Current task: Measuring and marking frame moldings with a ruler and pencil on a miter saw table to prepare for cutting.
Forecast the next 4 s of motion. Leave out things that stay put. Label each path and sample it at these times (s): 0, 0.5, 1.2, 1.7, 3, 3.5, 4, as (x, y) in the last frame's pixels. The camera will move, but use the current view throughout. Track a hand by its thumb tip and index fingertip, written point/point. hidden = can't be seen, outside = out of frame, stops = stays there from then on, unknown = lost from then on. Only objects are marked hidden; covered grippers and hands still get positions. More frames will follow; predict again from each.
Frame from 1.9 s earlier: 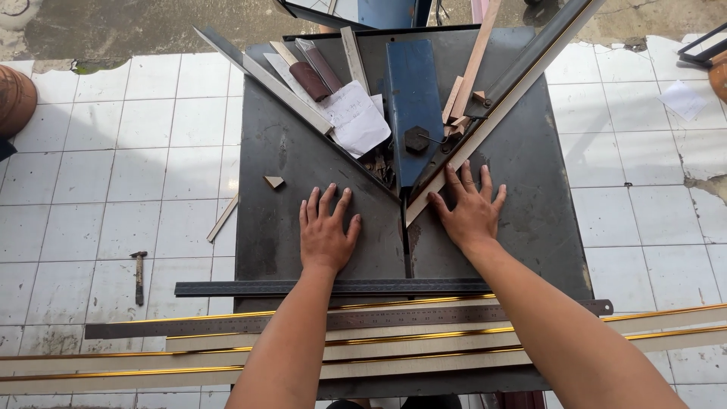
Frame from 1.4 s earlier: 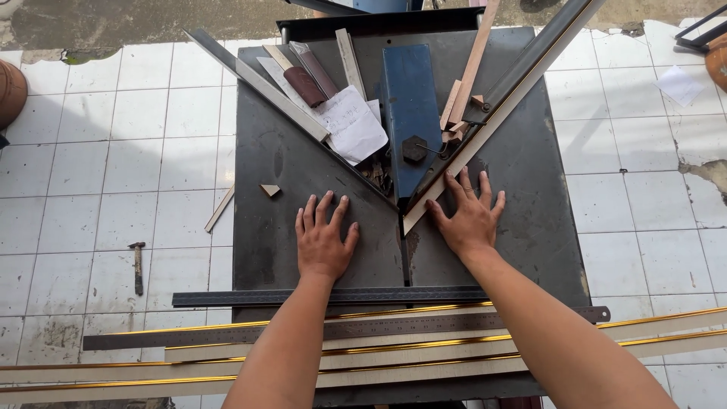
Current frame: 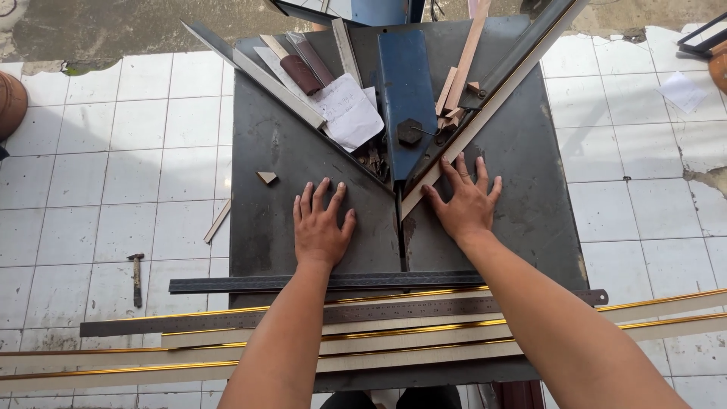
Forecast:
gold-trimmed frame molding, both ends mitered: (508, 94) (523, 121) (519, 118) (516, 118) (514, 116) (511, 109) (505, 91)
left hand: (352, 213)/(344, 186) (354, 248)/(346, 219) (353, 248)/(345, 218) (352, 245)/(345, 216) (353, 239)/(345, 210) (352, 230)/(345, 202) (351, 208)/(344, 181)
right hand: (429, 188)/(443, 160) (431, 222)/(446, 194) (431, 220)/(445, 193) (430, 219)/(445, 192) (431, 212)/(446, 185) (431, 204)/(445, 178) (429, 183)/(443, 156)

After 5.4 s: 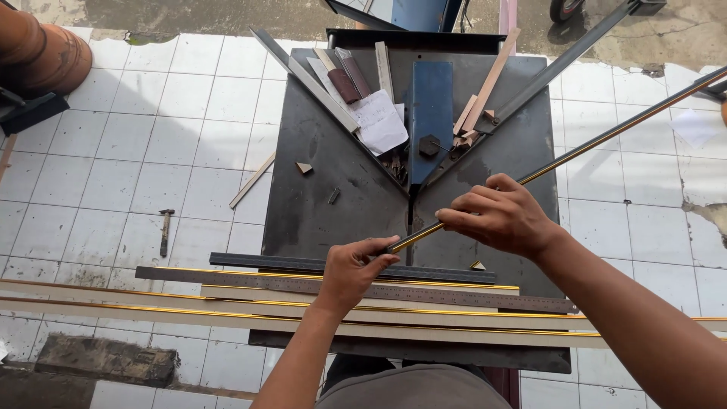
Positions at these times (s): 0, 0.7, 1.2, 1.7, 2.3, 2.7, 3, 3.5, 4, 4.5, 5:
gold-trimmed frame molding, both ends mitered: (557, 162) (578, 205) (448, 271) (439, 268) (378, 259) (400, 264) stops
gold-trimmed frame molding with black back: (321, 277) (321, 277) (321, 277) (321, 277) (321, 277) (321, 277) (321, 277) (321, 277) (321, 277) (321, 277) (370, 275)
left hand: (397, 255)/(399, 238) (362, 239)/(371, 232) (224, 263)/(238, 259) (250, 271)/(269, 292) (357, 288)/(359, 278) (359, 300)/(359, 290) (364, 306)/(366, 300) (364, 327)/(360, 318) (366, 323)/(360, 322) (363, 309)/(366, 300) (355, 297)/(359, 285)
right hand: (446, 222)/(435, 216) (453, 230)/(440, 219) (472, 286)/(462, 269) (456, 285)/(444, 263) (416, 270)/(402, 258) (447, 281)/(435, 270) (435, 304)/(432, 296) (464, 317)/(465, 310) (470, 331)/(473, 328) (475, 319)/(475, 304) (471, 309)/(472, 292)

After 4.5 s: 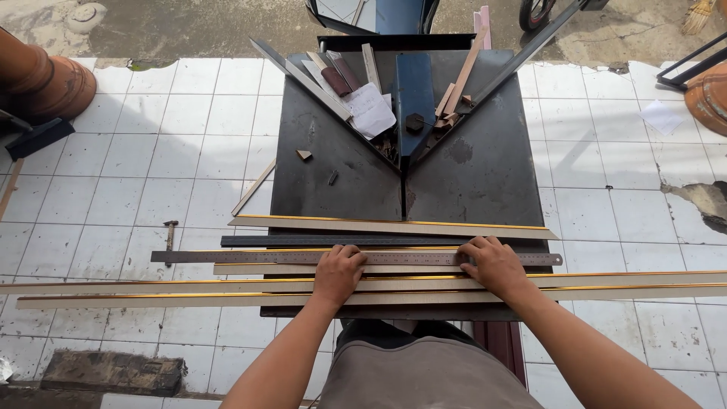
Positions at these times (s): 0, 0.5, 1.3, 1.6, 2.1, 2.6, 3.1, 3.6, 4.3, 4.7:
gold-trimmed frame molding with black back: (369, 251) (366, 245) (338, 244) (338, 245) (347, 247) (374, 219) (368, 209) (335, 147) (313, 143) (315, 135)
small dark molding offcut: (333, 178) (333, 178) (333, 178) (333, 178) (333, 178) (333, 178) (333, 178) hidden hidden (314, 183)
left hand: (361, 269)/(363, 260) (353, 258)/(356, 247) (349, 265)/(352, 264) (348, 265)/(351, 263) (353, 262)/(357, 244) (372, 226)/(381, 214) (369, 215)/(378, 204) (342, 196)/(334, 193) (324, 169)/(317, 140) (313, 182)/(321, 178)
right hand: (463, 266)/(462, 254) (458, 258)/(459, 244) (434, 254)/(432, 242) (438, 255)/(433, 242) (441, 260)/(440, 244) (490, 228)/(485, 215) (500, 233)/(499, 220) (432, 214)/(431, 191) (418, 194)/(420, 187) (417, 177)/(416, 175)

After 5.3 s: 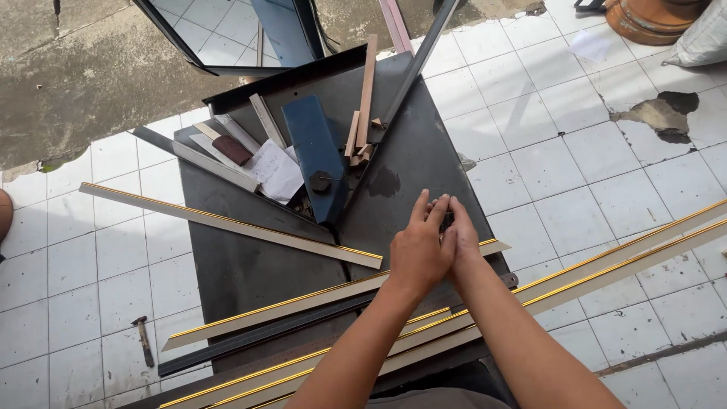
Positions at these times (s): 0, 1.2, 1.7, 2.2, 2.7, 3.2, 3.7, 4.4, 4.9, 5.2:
gold-trimmed frame molding, both ends mitered: (338, 294) (338, 294) (338, 294) (338, 294) (338, 294) (338, 294) (349, 315) (354, 307) stops
gold-trimmed frame molding with black back: (232, 225) (232, 225) (232, 225) (227, 205) (224, 180) stops
left hand: (451, 232)/(447, 200) (492, 162)/(489, 145) (412, 213)/(417, 212) (306, 246)/(274, 232) (293, 219)/(262, 206) (294, 222)/(259, 207) (301, 228)/(260, 209) stops
right hand: (449, 201)/(433, 201) (454, 148)/(445, 156) (417, 176)/(411, 177) (354, 256)/(356, 254) (368, 209)/(366, 197) (358, 234)/(361, 231) (347, 321)/(343, 308) (382, 204)/(382, 186) stops

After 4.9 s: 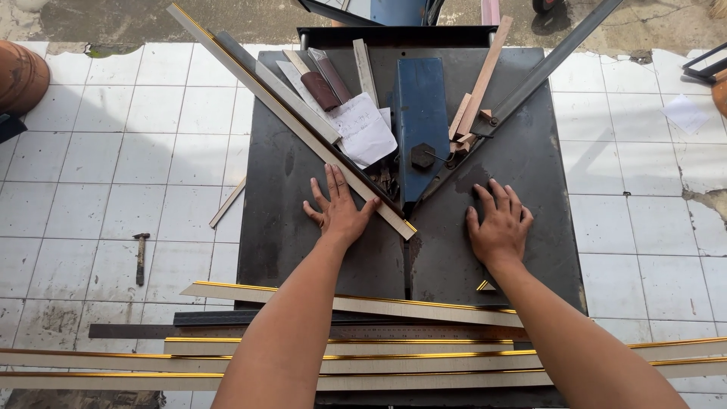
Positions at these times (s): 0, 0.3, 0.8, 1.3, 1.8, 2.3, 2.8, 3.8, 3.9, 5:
gold-trimmed frame molding with black back: (291, 122) (290, 120) (293, 94) (288, 119) (287, 117) (297, 129) (308, 128) (308, 128) (308, 128) (265, 169)
small triangular gold-striped offcut: (485, 286) (485, 286) (485, 286) (485, 286) (493, 277) (501, 268) (607, 228) hidden hidden hidden
small gold-edged molding tip offcut: hidden hidden hidden (411, 228) (434, 233) (499, 266) (611, 222) hidden hidden hidden
left hand: (377, 201)/(336, 167) (376, 200)/(336, 166) (373, 169)/(335, 138) (375, 200)/(334, 167) (377, 205)/(339, 169) (415, 250)/(399, 225) (590, 245)/(591, 231) (617, 205)/(614, 194) (582, 211)/(589, 208) outside
right hand: (472, 209)/(478, 188) (471, 208)/(477, 188) (468, 178)/(475, 159) (470, 211)/(474, 202) (433, 241)/(437, 235) (498, 280)/(494, 272) (629, 214)/(618, 206) (600, 150)/(583, 150) (606, 153)/(590, 151) (230, 293)/(253, 292)

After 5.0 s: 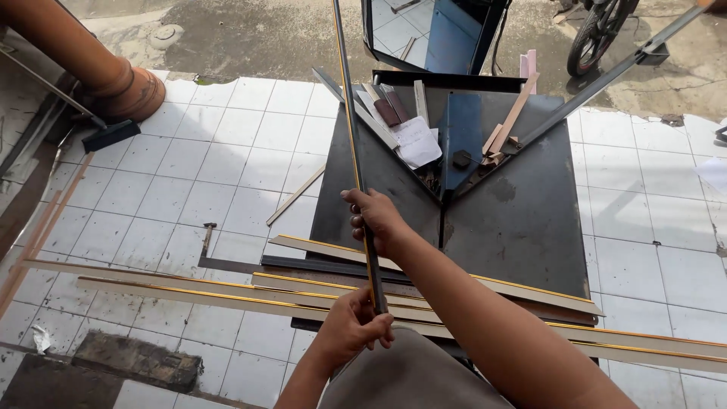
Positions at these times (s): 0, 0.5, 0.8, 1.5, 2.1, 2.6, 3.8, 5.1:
gold-trimmed frame molding with black back: (353, 148) (496, 178) (457, 252) (444, 262) (432, 253) (410, 242) (416, 257) (424, 249)
long steel ruler: (395, 291) (395, 291) (395, 291) (391, 289) (406, 278) (518, 265) (438, 254) (428, 246)
left hand: (393, 318)/(388, 314) (268, 258)/(278, 255) (294, 262)/(313, 252) (296, 285)/(312, 273) (292, 275)/(310, 263) (279, 246)/(310, 240) (276, 236)/(300, 233) (270, 224)/(297, 216)
right hand: (344, 193)/(355, 197) (470, 178)/(465, 188) (448, 265)/(437, 269) (431, 296)/(431, 284) (437, 280)/(435, 278) (566, 256)/(610, 272) (511, 212)/(514, 217) (377, 221)/(387, 219)

